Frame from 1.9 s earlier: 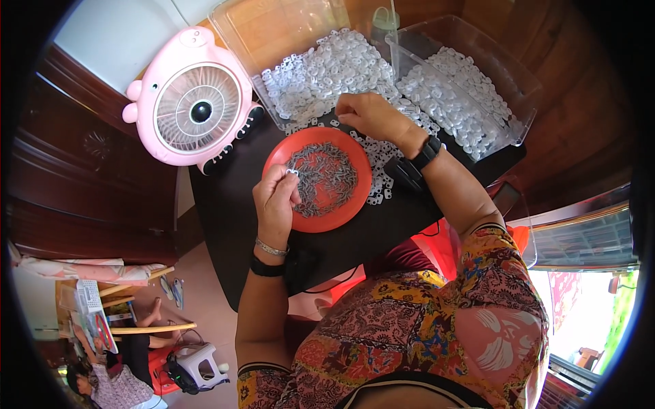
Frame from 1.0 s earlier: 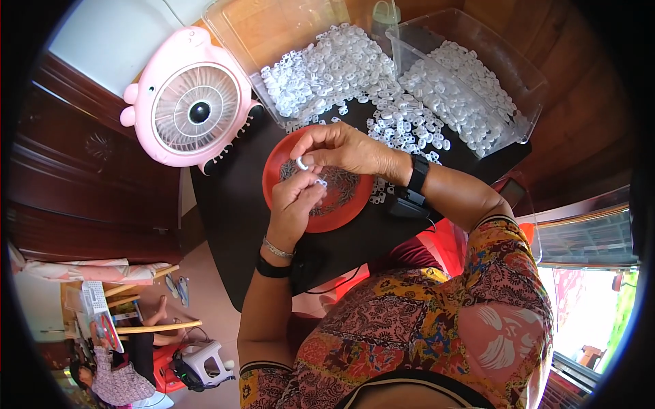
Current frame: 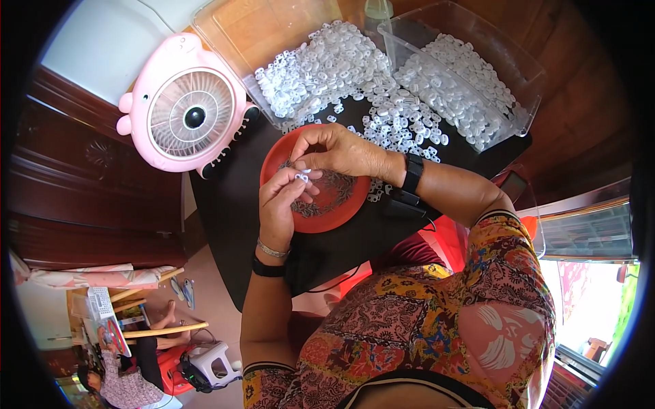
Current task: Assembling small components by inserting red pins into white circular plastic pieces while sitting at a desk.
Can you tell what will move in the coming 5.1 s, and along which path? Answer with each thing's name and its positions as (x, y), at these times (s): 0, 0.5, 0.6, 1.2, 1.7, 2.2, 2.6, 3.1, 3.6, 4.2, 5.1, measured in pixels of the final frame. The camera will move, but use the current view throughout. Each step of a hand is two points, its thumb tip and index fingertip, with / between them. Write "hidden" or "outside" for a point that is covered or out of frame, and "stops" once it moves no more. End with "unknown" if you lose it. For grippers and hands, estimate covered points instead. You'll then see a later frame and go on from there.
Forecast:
white oval plastic shell: (305, 171) (296, 169) (296, 166) (296, 160) (297, 160) (300, 171) (303, 172) (296, 167) (299, 160) (299, 162) (292, 168)
right hand: (299, 167)/(297, 165) (298, 165)/(293, 160) (298, 162)/(292, 157) (299, 157)/(295, 157) (300, 156)/(295, 156) (300, 169)/(294, 168) (299, 165)/(294, 166) (301, 165)/(293, 163) (301, 157)/(295, 157) (300, 160)/(296, 160) (303, 181)/(288, 168)

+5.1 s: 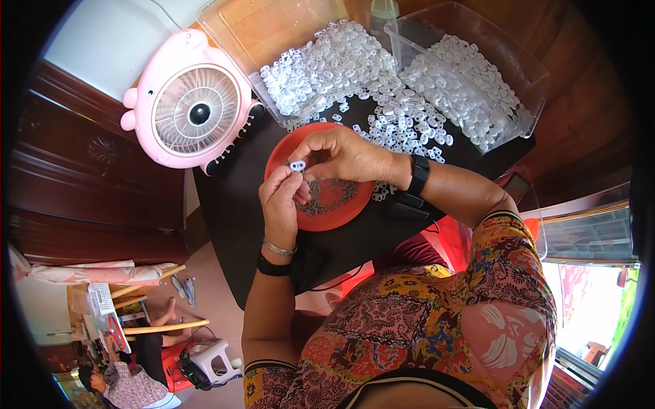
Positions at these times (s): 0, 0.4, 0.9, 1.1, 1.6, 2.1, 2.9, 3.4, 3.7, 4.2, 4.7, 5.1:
small white plastic insert with metal pin: (297, 168) (300, 172) hidden hidden hidden hidden hidden hidden hidden (294, 174) (306, 231) (320, 287)
white oval plastic shell: (297, 166) (300, 171) (303, 174) (304, 175) (306, 174) (301, 171) (305, 172) (300, 171) (302, 172) (294, 170) (305, 239) (300, 289)
left hand: (295, 172)/(303, 178) (294, 171)/(305, 176) (292, 170)/(304, 176) (292, 171)/(305, 178) (296, 172)/(308, 178) (293, 171)/(303, 180) (293, 172)/(306, 181) (290, 171)/(299, 180) (295, 171)/(303, 178) (290, 176)/(298, 178) (299, 240)/(306, 246) (292, 294)/(304, 296)
right hand: (308, 179)/(293, 166) (310, 183)/(296, 171) (311, 183)/(296, 168) (310, 184)/(299, 171) (310, 186)/(304, 176) (310, 186)/(299, 170) (307, 186)/(300, 176) (306, 187)/(295, 169) (310, 187)/(296, 170) (307, 182)/(291, 173) (320, 251)/(302, 242) (325, 287)/(317, 282)

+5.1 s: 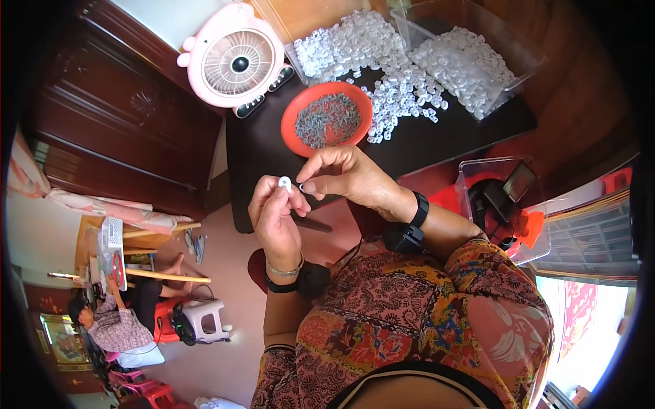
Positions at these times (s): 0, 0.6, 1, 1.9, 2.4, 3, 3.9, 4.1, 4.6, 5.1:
small white plastic insert with metal pin: (302, 187) (322, 171) (358, 136) (362, 152) (319, 164) (321, 175) (256, 257) (255, 261) (273, 240) (300, 220)
white oval plastic shell: (285, 183) (239, 211) (249, 206) (289, 189) (301, 195) (292, 159) stops
left hand: (276, 185)/(287, 194) (237, 215)/(245, 214) (246, 210)/(253, 210) (290, 192)/(298, 184) (303, 198)/(306, 203) (299, 189)/(301, 191) (253, 258)/(260, 260) (252, 262)/(259, 263) (272, 243)/(277, 244) (299, 223)/(305, 225)
right hand: (307, 189)/(300, 182) (326, 171)/(318, 167) (361, 138)/(359, 135) (366, 153)/(362, 146) (326, 165)/(321, 159) (328, 175)/(324, 170) (273, 232)/(263, 225) (274, 227)/(264, 222) (277, 229)/(277, 229) (301, 210)/(303, 214)

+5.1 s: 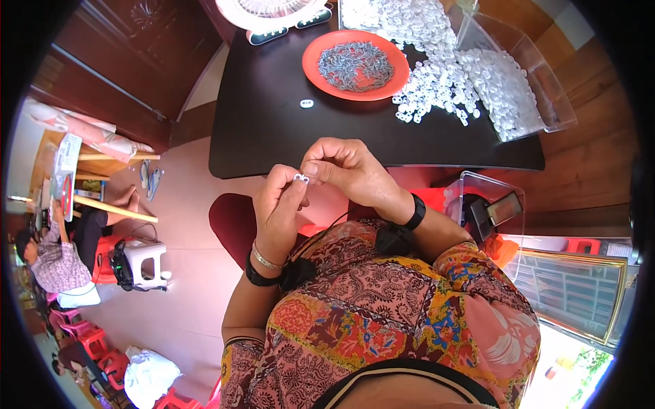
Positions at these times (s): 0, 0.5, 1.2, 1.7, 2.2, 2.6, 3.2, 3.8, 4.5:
small white plastic insert with metal pin: (301, 178) (301, 178) (305, 180) (305, 180) (312, 184) (311, 188) (285, 187) (288, 186) (292, 172)
white oval plastic shell: (306, 103) (306, 103) (306, 103) (306, 103) (306, 103) (306, 103) hidden hidden (302, 162)
left hand: (298, 181)/(304, 186) (301, 179)/(306, 185) (306, 180)/(306, 189) (304, 180)/(306, 190) (310, 184)/(310, 193) (310, 189)/(311, 196) (282, 188)/(286, 197) (285, 188)/(291, 196) (285, 171)/(299, 175)
right hand: (308, 167)/(307, 172) (307, 169)/(309, 173) (308, 172)/(314, 176) (313, 168)/(315, 176) (317, 176)/(324, 180) (315, 179)/(323, 181) (311, 111)/(309, 106) (312, 121)/(307, 118) (312, 158)/(309, 156)

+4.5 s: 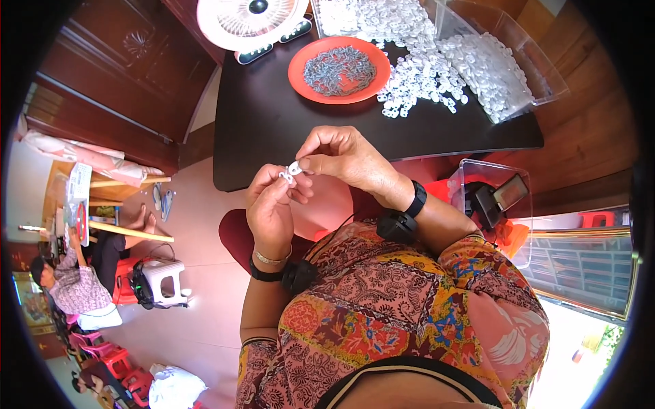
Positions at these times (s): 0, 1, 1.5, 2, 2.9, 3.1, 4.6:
small white plastic insert with metal pin: (287, 178) (296, 180) (297, 180) (300, 176) hidden hidden hidden
white oval plastic shell: (295, 168) (296, 165) (295, 172) (298, 169) (301, 177) (300, 180) (350, 83)
left hand: (279, 178)/(293, 181) (293, 182)/(298, 189) (293, 181)/(299, 189) (294, 177)/(302, 184) (287, 174)/(302, 177) (287, 176)/(303, 180) (143, 320)/(124, 280)
right hand: (304, 163)/(301, 162) (306, 165)/(301, 161) (305, 173)/(300, 169) (308, 171)/(303, 168) (304, 189)/(297, 167) (303, 190)/(298, 171) (351, 103)/(363, 76)

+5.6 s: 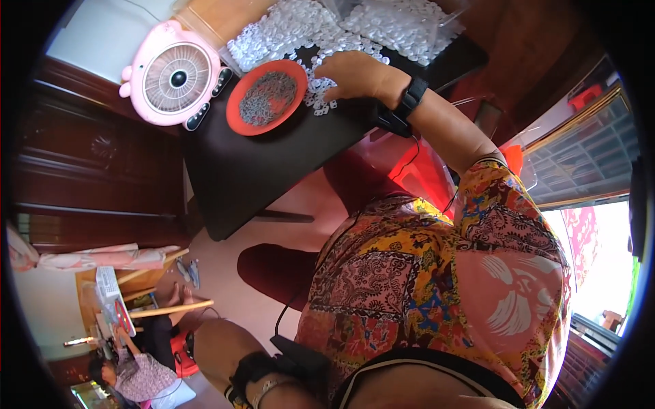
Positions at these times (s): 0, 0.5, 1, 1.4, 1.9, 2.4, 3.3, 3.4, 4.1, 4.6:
red plate of metal pins: (267, 97) (267, 97) (267, 97) (267, 97) (267, 97) (265, 105) (260, 111) stops
left hand: outside (381, 366)/(375, 351) (529, 299)/(562, 263) (333, 283)/(355, 234) (227, 123)/(223, 115) (231, 130)/(228, 111) (223, 132)/(222, 118) (220, 131)/(219, 119) (233, 110)/(242, 117) (234, 115)/(240, 121)
right hand: (328, 94)/(320, 77) (321, 84)/(317, 84) (309, 83)/(307, 78) (311, 82)/(310, 75) (299, 48)/(300, 43) (302, 63)/(299, 62) (299, 63)/(302, 61) (298, 62)/(301, 60) (239, 108)/(243, 107) (240, 114)/(240, 110)

